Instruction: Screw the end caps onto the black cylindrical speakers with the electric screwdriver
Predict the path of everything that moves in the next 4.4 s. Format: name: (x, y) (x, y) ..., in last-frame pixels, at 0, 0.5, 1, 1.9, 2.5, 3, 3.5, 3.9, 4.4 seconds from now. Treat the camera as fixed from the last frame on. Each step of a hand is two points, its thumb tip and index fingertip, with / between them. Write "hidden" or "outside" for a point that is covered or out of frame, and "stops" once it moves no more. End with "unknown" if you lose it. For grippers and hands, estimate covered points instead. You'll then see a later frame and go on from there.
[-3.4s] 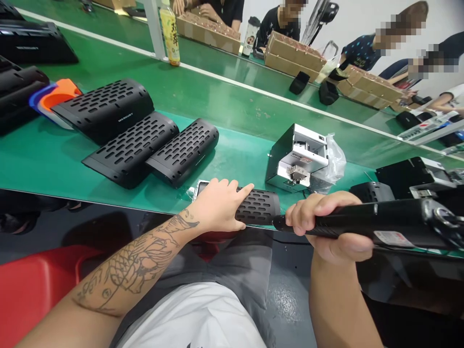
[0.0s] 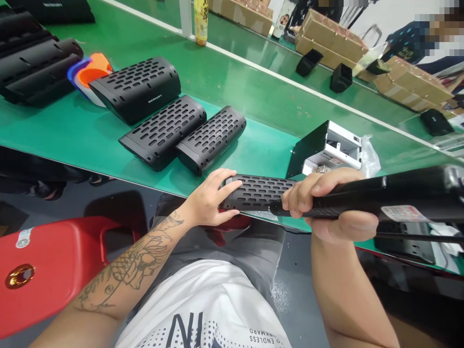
black electric screwdriver: (370, 199) (440, 204) (395, 199) (460, 292) (414, 280) (336, 261) (297, 200) (286, 202) (289, 201)
left hand: (237, 209)/(243, 184) (236, 206)/(243, 184) (246, 226)/(259, 223) (298, 246)/(303, 242) (267, 246)/(267, 242) (237, 218)/(234, 191) (238, 214)/(239, 177) stops
right hand: (361, 216)/(318, 196) outside/(387, 186) (413, 190)/(397, 191) outside unknown

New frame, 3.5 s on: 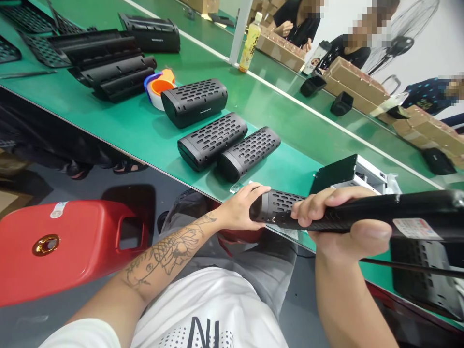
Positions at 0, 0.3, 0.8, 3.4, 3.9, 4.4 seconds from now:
black electric screwdriver: (366, 215) (362, 214) (365, 213) hidden hidden (428, 209)
black cylindrical speaker: (283, 208) (283, 208) (282, 207) (317, 118) stops
left hand: (263, 225)/(271, 190) (263, 225)/(274, 190) (264, 225)/(273, 190) (377, 179)/(374, 174) unknown
right hand: (363, 226)/(327, 205) (350, 229)/(325, 203) (336, 229)/(318, 208) unknown

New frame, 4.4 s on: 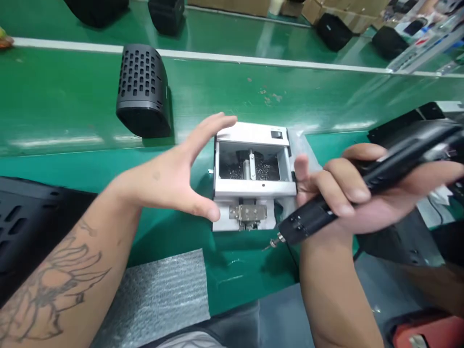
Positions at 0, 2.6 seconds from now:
black electric screwdriver: (366, 182) (242, 255)
silver and black screw feeder machine: (252, 177) (234, 187)
left hand: (231, 200)/(238, 120) (230, 161)/(220, 127)
right hand: (432, 167)/(367, 162) (262, 250)/(251, 249)

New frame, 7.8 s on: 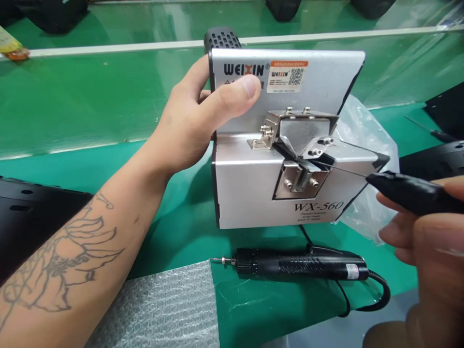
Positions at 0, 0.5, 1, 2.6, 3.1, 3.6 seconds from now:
black electric screwdriver: (297, 264) (297, 264) (297, 264) (332, 254) outside hidden
black cylindrical speaker: (33, 222) (33, 222) (33, 222) (33, 222) (33, 222) (57, 223)
silver and black screw feeder machine: hidden (277, 165) (272, 185) (266, 186) stops

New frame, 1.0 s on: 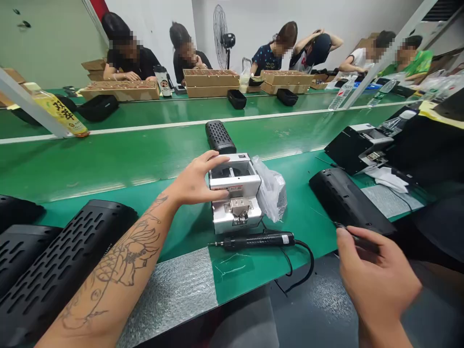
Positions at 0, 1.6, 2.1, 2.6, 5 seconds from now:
black electric screwdriver: (257, 241) (286, 240) (311, 260) (411, 337) hidden
black cylindrical speaker: (69, 266) (69, 266) (69, 266) (104, 237) (171, 296)
left hand: (226, 193)/(230, 162) (265, 258)/(267, 242) outside (111, 261)/(93, 224) unknown

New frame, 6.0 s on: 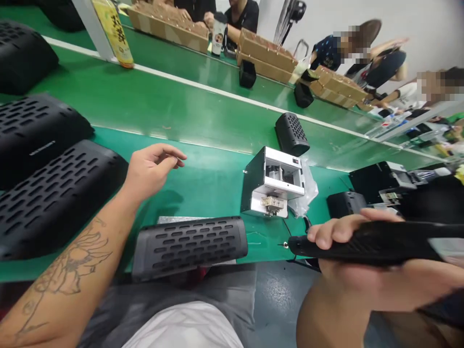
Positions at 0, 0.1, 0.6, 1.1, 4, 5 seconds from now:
black electric screwdriver: hidden (384, 259) (385, 278) (330, 202) hidden outside
black cylindrical speaker: (191, 246) (191, 246) (198, 232) (201, 232) (185, 264) (185, 264)
left hand: (177, 161)/(184, 161) (170, 165)/(176, 164) (164, 273)/(154, 212) (172, 262)/(159, 222) outside/(219, 346) (163, 314)/(153, 298)

